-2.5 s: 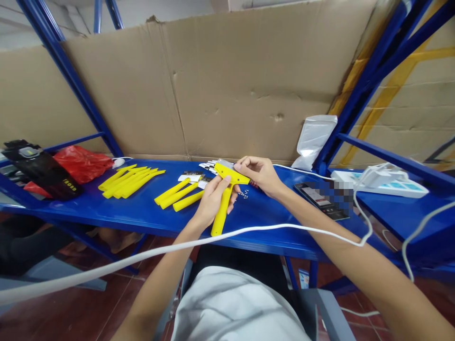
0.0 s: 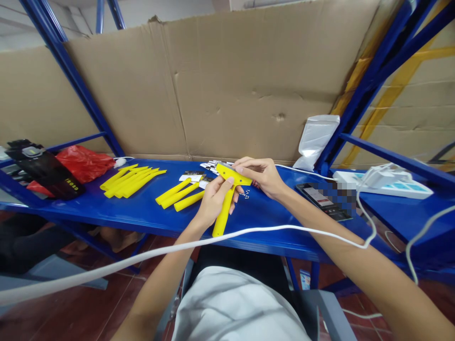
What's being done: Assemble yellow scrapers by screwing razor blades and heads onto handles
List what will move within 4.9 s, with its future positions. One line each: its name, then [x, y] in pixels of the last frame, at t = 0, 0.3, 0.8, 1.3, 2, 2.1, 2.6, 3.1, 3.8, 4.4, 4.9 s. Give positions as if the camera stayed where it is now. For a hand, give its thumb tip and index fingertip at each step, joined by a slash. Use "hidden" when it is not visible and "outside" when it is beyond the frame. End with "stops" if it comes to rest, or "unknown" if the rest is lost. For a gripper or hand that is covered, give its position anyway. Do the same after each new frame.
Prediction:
yellow scraper with razor blade: [227, 199] [227, 198] [228, 197] [227, 196] [229, 196] [229, 196] [220, 189] [219, 189] [224, 195] [216, 206] [220, 214]
left hand: [237, 177]/[237, 184] [236, 177]/[237, 183] [238, 175]/[240, 189] [240, 177]/[236, 189] [241, 180]/[237, 191] [240, 180]/[237, 191] [224, 172]/[222, 184] [225, 172]/[222, 184] [236, 175]/[233, 188] [236, 189]/[232, 200] [236, 193]/[231, 206]
right hand: [237, 170]/[235, 171] [237, 172]/[235, 172] [236, 174]/[237, 174] [236, 175]/[238, 172] [240, 169]/[239, 171] [240, 169]/[238, 172] [239, 184]/[241, 184] [248, 196]/[247, 198] [248, 198]/[248, 200] [236, 192]/[238, 192] [235, 199]/[237, 197]

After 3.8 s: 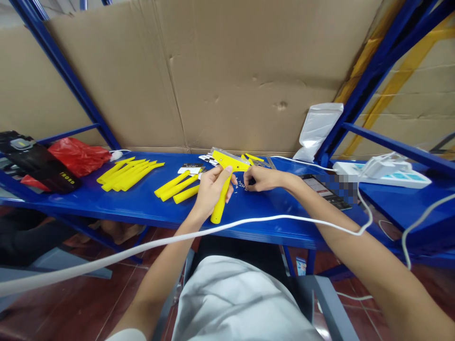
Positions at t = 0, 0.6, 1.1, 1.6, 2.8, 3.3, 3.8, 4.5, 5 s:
yellow scraper with razor blade: [224, 187] [216, 198] [219, 206] [233, 195] [222, 213] [222, 192] stops
left hand: [236, 165]/[233, 179] [235, 181]/[231, 191] [235, 184]/[231, 197] [241, 169]/[239, 177] [225, 191]/[225, 201] [228, 167]/[224, 180] stops
right hand: [248, 190]/[248, 191] [235, 183]/[237, 184] [235, 191]/[237, 188] [242, 176]/[242, 171] [245, 182]/[243, 183] [244, 183]/[243, 185] stops

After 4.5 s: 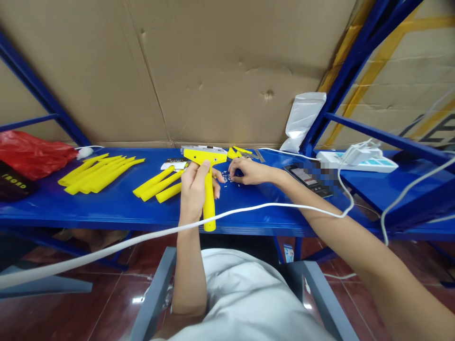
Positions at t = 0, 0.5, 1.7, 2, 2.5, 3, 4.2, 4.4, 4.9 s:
yellow scraper with razor blade: [208, 185] [208, 184] [216, 197] [217, 198] [217, 199] [219, 192] [226, 173] stops
left hand: [213, 157]/[209, 171] [213, 157]/[211, 169] [229, 174]/[230, 180] [229, 177]/[230, 183] [231, 176]/[231, 182] [228, 169]/[229, 172] [229, 180]/[239, 155] [229, 180]/[240, 157] [228, 183]/[239, 163]
right hand: [233, 179]/[232, 182] [232, 179]/[232, 181] [223, 169]/[225, 168] [222, 173]/[225, 171] [220, 175]/[223, 165] [224, 163]/[221, 165] [231, 153]/[232, 154] [230, 152]/[232, 153] [228, 155]/[232, 158]

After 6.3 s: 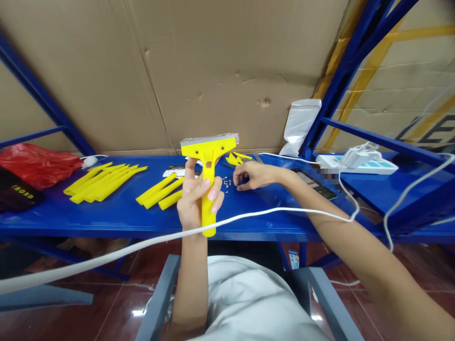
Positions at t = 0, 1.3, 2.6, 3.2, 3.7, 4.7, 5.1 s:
yellow scraper with razor blade: [208, 180] [210, 181] [237, 217] [234, 220] [235, 220] [227, 207] [226, 200]
left hand: [213, 180]/[197, 150] [218, 177]/[200, 149] [248, 206]/[233, 188] [246, 209]/[233, 190] [245, 209]/[233, 192] [230, 193]/[216, 184] [229, 186]/[214, 179]
right hand: [238, 189]/[237, 187] [230, 174]/[232, 177] [254, 189]/[255, 188] [250, 191]/[251, 190] [251, 190]/[251, 190] [247, 169]/[243, 166] [242, 180]/[248, 175]

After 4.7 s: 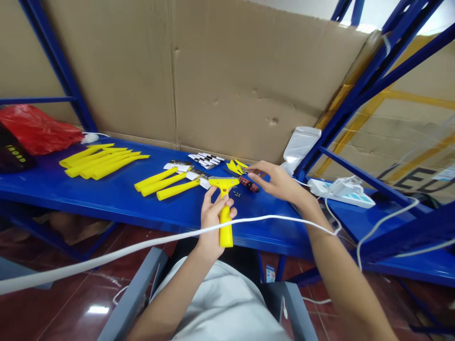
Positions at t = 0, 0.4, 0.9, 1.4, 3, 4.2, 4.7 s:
yellow scraper with razor blade: [225, 208] [224, 201] [227, 204] [228, 204] [229, 205] [228, 199] [230, 201]
red and black screwdriver: [247, 184] [247, 181] [298, 145] [312, 148] [286, 155] [265, 147] [265, 149]
left hand: [230, 195]/[217, 185] [230, 189]/[216, 180] [235, 193]/[223, 180] [236, 193]/[224, 180] [237, 195]/[226, 181] [234, 186]/[220, 179] [236, 188]/[222, 179]
right hand: [248, 177]/[245, 174] [240, 187]/[247, 183] [301, 142]/[312, 134] [308, 143]/[309, 128] [266, 164]/[285, 128] [251, 154]/[262, 147] [253, 150]/[259, 148]

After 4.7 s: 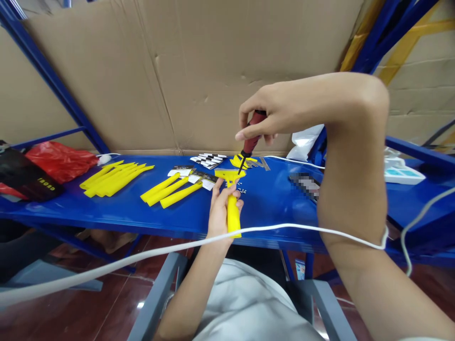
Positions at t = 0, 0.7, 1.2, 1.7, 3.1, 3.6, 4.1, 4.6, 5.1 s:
right hand: [238, 143]/[248, 138] [250, 141]/[250, 128] [247, 142]/[241, 126] unknown

